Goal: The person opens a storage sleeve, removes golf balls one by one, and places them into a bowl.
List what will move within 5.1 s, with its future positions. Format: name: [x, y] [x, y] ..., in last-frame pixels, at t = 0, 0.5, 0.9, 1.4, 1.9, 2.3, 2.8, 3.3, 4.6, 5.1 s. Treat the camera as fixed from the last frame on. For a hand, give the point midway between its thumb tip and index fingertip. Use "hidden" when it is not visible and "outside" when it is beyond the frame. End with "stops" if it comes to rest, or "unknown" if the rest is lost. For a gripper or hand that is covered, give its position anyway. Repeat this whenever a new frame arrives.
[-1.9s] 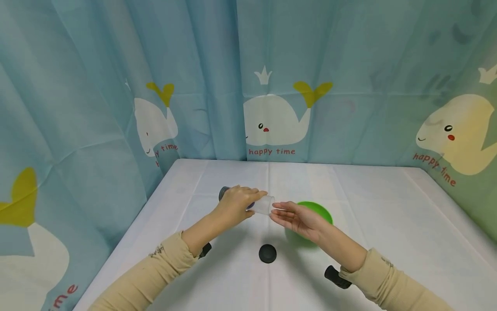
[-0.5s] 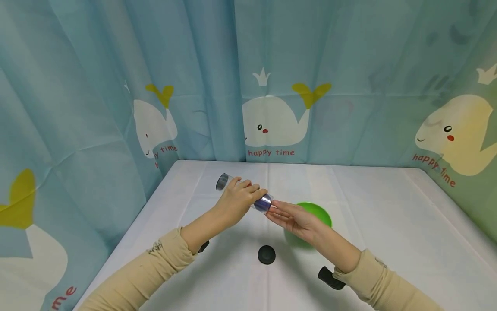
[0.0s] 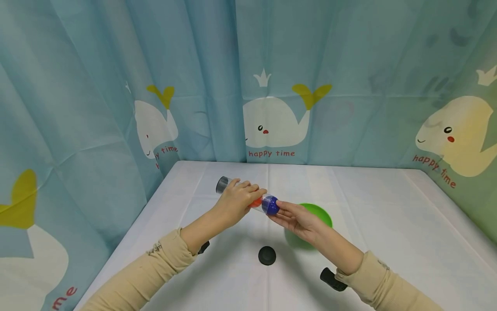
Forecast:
clear plastic storage tube: [246, 195] [246, 198] [245, 200] [244, 202] [242, 204] [242, 205] [242, 205] [240, 205] [237, 202] [237, 201]
blue golf ball: [270, 206] [272, 207] [274, 207] [276, 207] [281, 208] [288, 207] [296, 205] [301, 206] [312, 218] [316, 222]
left hand: [259, 200] [258, 202] [258, 202] [256, 206] [254, 206] [252, 207] [250, 207] [248, 206] [243, 201] [243, 202]
right hand: [277, 204] [278, 206] [279, 206] [280, 206] [284, 207] [292, 205] [299, 202] [304, 203] [312, 220] [315, 223]

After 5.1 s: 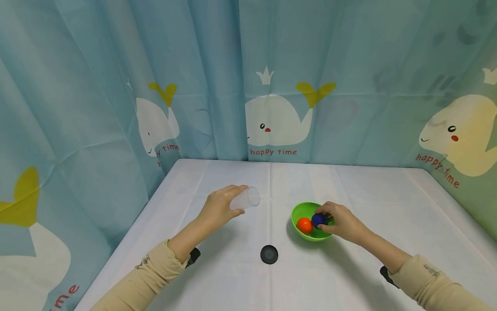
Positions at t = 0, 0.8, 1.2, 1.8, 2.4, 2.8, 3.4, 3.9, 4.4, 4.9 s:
clear plastic storage tube: [239, 200] [239, 202] [239, 203] [240, 204] [240, 203] [241, 203] [241, 203] [243, 203] [248, 203] [252, 199]
left hand: [246, 201] [246, 202] [245, 204] [247, 205] [247, 204] [247, 204] [248, 204] [251, 205] [257, 204] [265, 202]
right hand: [317, 223] [317, 230] [316, 229] [314, 226] [313, 218] [307, 213] [299, 210] [297, 207] [294, 206] [290, 205]

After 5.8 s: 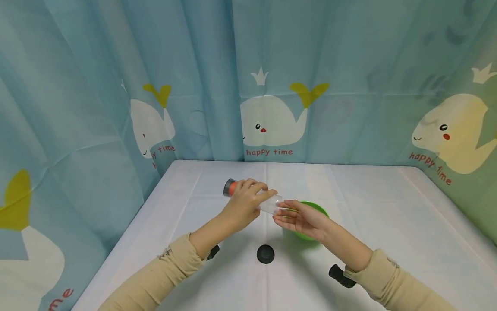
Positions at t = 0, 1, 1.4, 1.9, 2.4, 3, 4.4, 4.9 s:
clear plastic storage tube: [254, 196] [252, 192] [249, 192] [250, 195] [249, 198] [249, 197] [245, 199] [241, 202]
orange golf ball: [235, 188] [276, 201] [281, 205] [283, 206] [288, 204] [292, 204] [308, 202] [312, 205]
left hand: [267, 201] [264, 195] [262, 194] [263, 197] [262, 199] [261, 198] [251, 198] [246, 198]
right hand: [282, 204] [282, 199] [282, 200] [284, 201] [287, 200] [291, 200] [304, 203] [309, 206]

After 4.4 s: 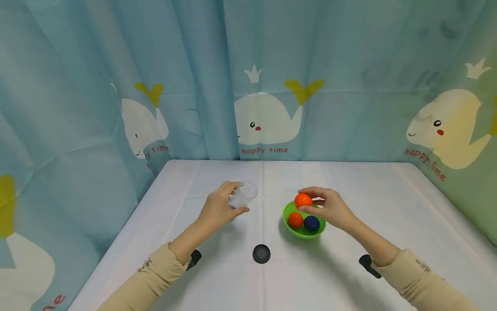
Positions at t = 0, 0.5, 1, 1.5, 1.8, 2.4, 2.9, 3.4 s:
clear plastic storage tube: [240, 200] [236, 202] [235, 204] [235, 206] [236, 207] [237, 210] stops
orange golf ball: [304, 201] [308, 204] [308, 206] [308, 206] [308, 209] [305, 210] stops
left hand: [246, 198] [241, 198] [238, 199] [239, 202] [238, 201] [240, 205] stops
right hand: [300, 202] [304, 205] [306, 208] [304, 210] [305, 212] [303, 211] stops

